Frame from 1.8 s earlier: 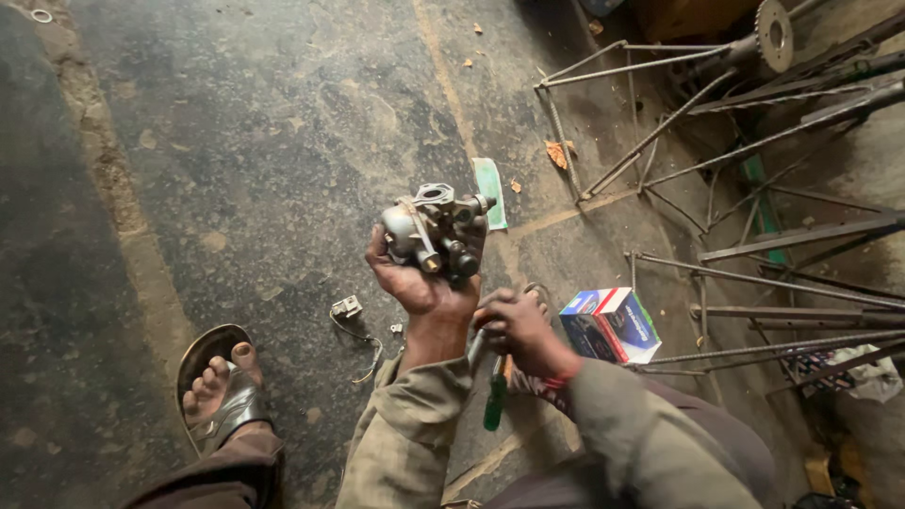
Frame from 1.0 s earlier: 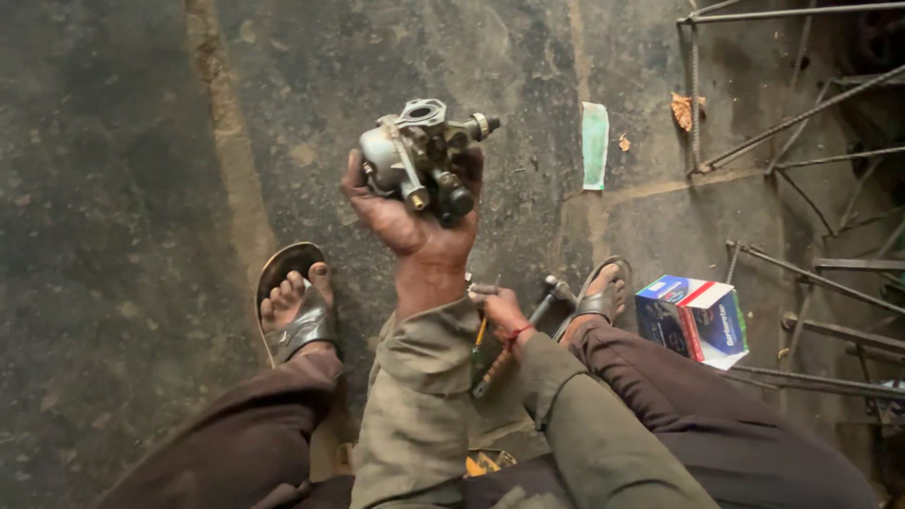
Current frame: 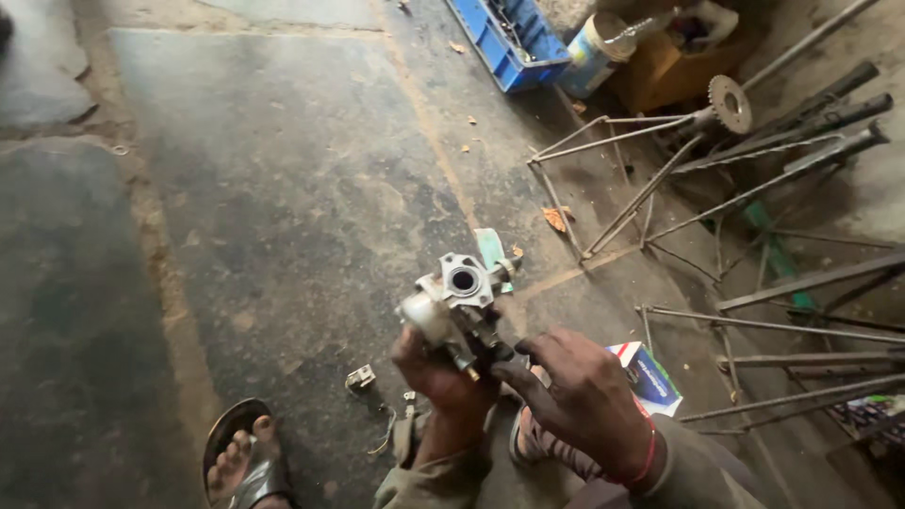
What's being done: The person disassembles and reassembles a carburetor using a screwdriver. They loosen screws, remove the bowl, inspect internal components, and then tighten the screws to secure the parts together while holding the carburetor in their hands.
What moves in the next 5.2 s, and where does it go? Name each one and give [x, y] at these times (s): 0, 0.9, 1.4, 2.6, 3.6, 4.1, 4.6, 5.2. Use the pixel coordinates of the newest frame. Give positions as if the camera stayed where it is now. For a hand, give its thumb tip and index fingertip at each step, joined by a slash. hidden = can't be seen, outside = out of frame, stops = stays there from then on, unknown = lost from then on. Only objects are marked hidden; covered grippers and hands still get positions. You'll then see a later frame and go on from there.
metal carburetor: [455, 311] [494, 324] [483, 319] [523, 335] [559, 338] [576, 336] [577, 331] [545, 345]
knurled carburetor cap with black tip: [505, 269] [545, 303] [540, 297] hidden [568, 407] [583, 400] [585, 400] [501, 395]
left hand: [403, 331]/[451, 290] [434, 315]/[487, 286] [422, 310]/[466, 282] [539, 321]/[516, 296] [543, 296]/[546, 288] [558, 307]/[562, 284] [592, 361]/[565, 276] [527, 343]/[574, 290]
right hand: [508, 377]/[521, 349] [515, 397]/[527, 390] [501, 385]/[534, 386] [576, 391]/[564, 337] [619, 346]/[610, 330] [640, 310]/[615, 318] [640, 309]/[611, 330] [588, 368]/[608, 336]

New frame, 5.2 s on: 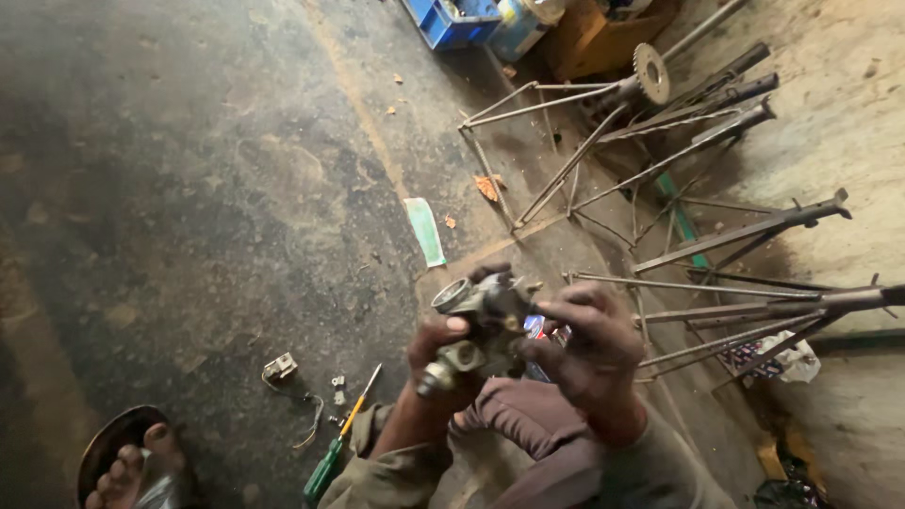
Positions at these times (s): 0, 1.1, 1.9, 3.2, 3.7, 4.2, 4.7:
metal carburetor: [481, 322] [508, 347] [512, 337] [520, 343] [518, 341] [517, 326] [520, 332]
knurled carburetor cap with black tip: [436, 378] [450, 360] [446, 349] [458, 355] [472, 366] [488, 367] [492, 367]
left hand: [462, 322]/[509, 263] [496, 351]/[520, 323] [471, 328]/[529, 303] [498, 310]/[561, 323] [504, 317]/[553, 334] [507, 313]/[522, 322] [516, 317]/[532, 323]
right hand: [523, 342]/[543, 310] [524, 358]/[548, 294] [573, 340]/[573, 266] [577, 320]/[573, 276] [570, 319]/[560, 287] [586, 292]/[572, 255] [580, 337]/[576, 277]

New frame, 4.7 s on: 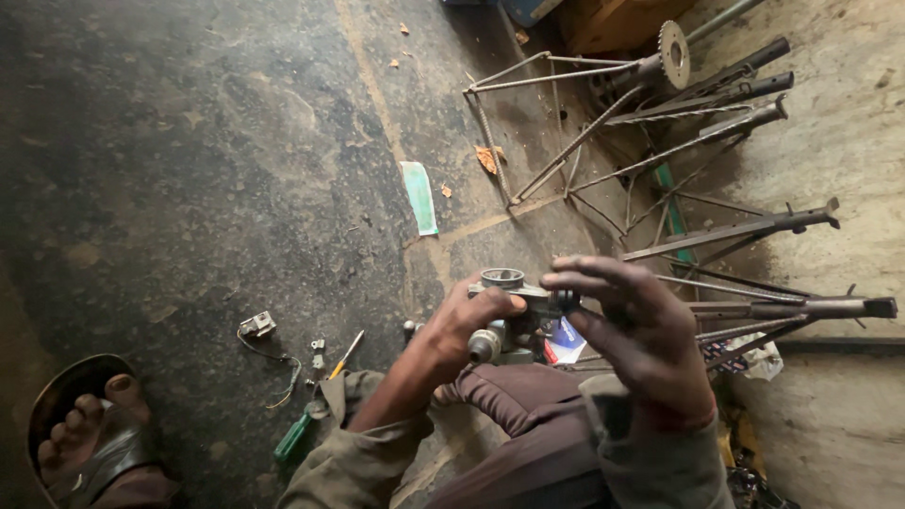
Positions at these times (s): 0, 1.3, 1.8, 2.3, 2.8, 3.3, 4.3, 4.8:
metal carburetor: [515, 311] [512, 309] [507, 285] [468, 240] [471, 251] [469, 266] [462, 237] [425, 235]
knurled carburetor cap with black tip: [482, 345] [464, 326] [473, 334] [518, 286] [505, 308] [490, 331] hidden hidden
left hand: [512, 296]/[525, 303] [500, 282]/[547, 299] [483, 265]/[509, 242] [446, 231]/[430, 203] [484, 260]/[433, 216] [445, 242]/[430, 222] [459, 226]/[426, 203] [425, 233]/[380, 183]
right hand: [577, 322]/[581, 261] [586, 297]/[583, 240] [567, 284]/[598, 214] [503, 320]/[524, 277] [524, 300]/[491, 317] [496, 324]/[475, 329] [464, 213]/[450, 191] [398, 206]/[372, 205]

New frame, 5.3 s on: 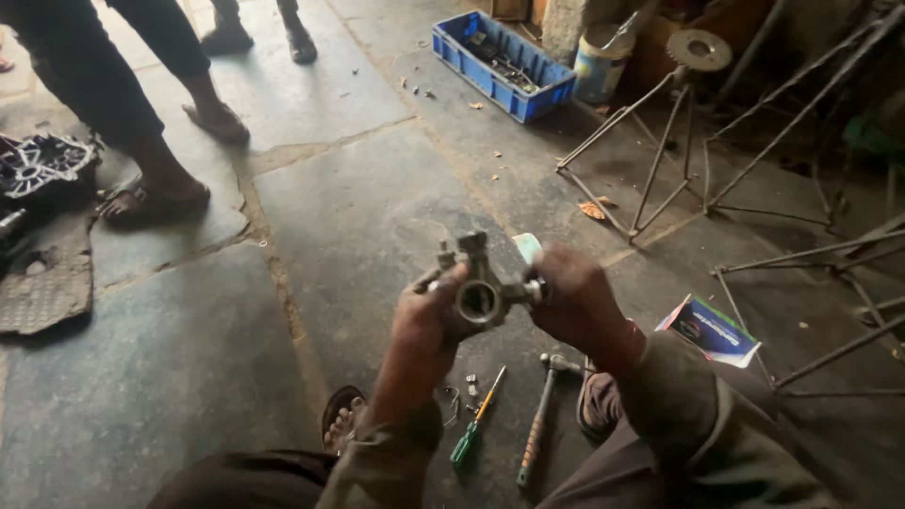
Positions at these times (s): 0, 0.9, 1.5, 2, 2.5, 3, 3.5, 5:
metal carburetor: [474, 290] [440, 325] [444, 340] [458, 340] [441, 336] [440, 345] [436, 341] [424, 293]
knurled carburetor cap with black tip: [537, 291] [487, 324] [495, 338] [512, 343] [501, 344] [489, 345] [505, 321] hidden
left hand: [457, 268]/[479, 271] [417, 307]/[443, 315] [416, 318]/[432, 327] [431, 311]/[448, 318] [416, 321]/[432, 329] [415, 323]/[426, 325] [406, 317]/[431, 324] [404, 284]/[407, 281]
right hand: [520, 287]/[532, 274] [494, 332]/[485, 319] [495, 334]/[494, 348] [515, 334]/[516, 354] [485, 345]/[479, 324] [491, 345]/[487, 354] [498, 336]/[492, 318] [438, 370]/[442, 368]

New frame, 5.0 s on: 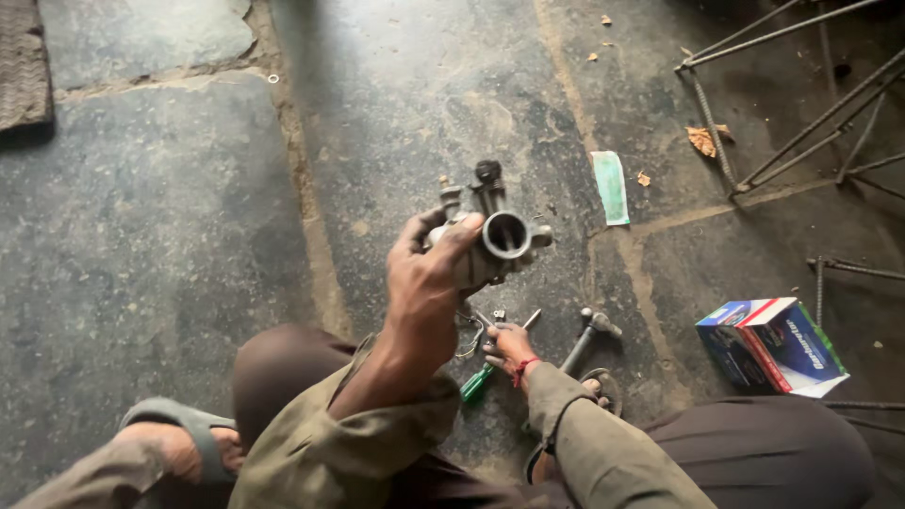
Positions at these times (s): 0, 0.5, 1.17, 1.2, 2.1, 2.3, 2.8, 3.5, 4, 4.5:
metal carburetor: [488, 236] [516, 234] [594, 288] [594, 288] [546, 299] [541, 302] [543, 326] [552, 301] [473, 246] [511, 243]
green-handled screwdriver with yellow shaft: [489, 369] [489, 369] hidden hidden hidden hidden hidden hidden [488, 368] [559, 355]
left hand: [466, 222]/[467, 211] [471, 209]/[511, 208] [535, 284]/[596, 345] [536, 287]/[594, 347] [485, 258]/[585, 283] [469, 259]/[572, 277] [474, 268]/[563, 286] [519, 286]/[557, 283] [408, 233]/[440, 226] [453, 224]/[513, 190]
right hand: [468, 302]/[470, 297] [527, 229]/[524, 225] [631, 246]/[598, 241] [627, 244]/[596, 242] [647, 273]/[627, 243] [627, 304]/[620, 265] [615, 384]/[605, 318] [618, 309]/[611, 239] [465, 367]/[454, 355] [482, 326]/[473, 299]

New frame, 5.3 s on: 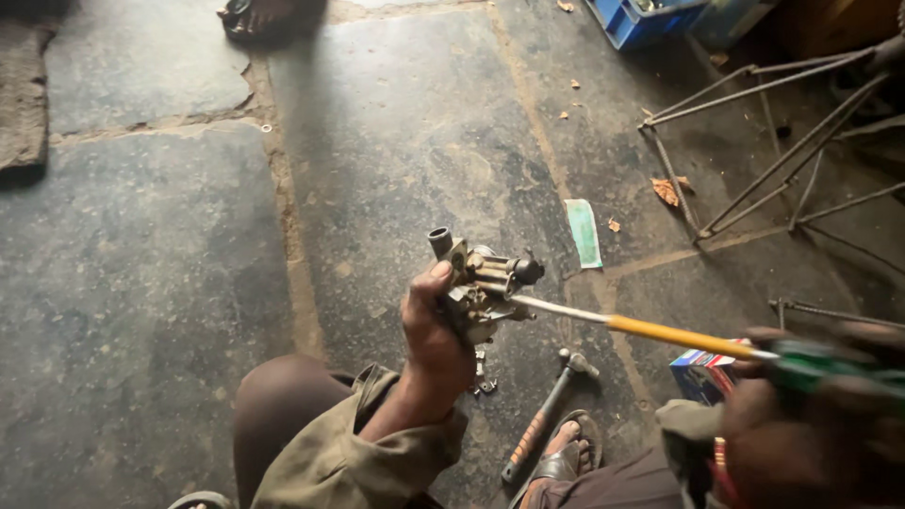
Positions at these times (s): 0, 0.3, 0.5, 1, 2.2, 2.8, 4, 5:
metal carburetor: [478, 286] [486, 296] [486, 300] [486, 302] [472, 300] [492, 309] [500, 323] [484, 317]
green-handled screwdriver with yellow shaft: [742, 352] [709, 359] [702, 359] [713, 380] [694, 373] hidden hidden hidden
left hand: [439, 267]/[478, 258] [447, 275]/[487, 267] [446, 279]/[486, 273] [445, 283]/[484, 273] [441, 296]/[471, 267] [463, 299]/[498, 279] [470, 286]/[503, 297] [454, 282]/[498, 290]
right hand: [820, 405]/[848, 375] [795, 398]/[817, 381] [780, 383]/[787, 352] [790, 410]/[801, 376] [788, 399]/[789, 363] unknown

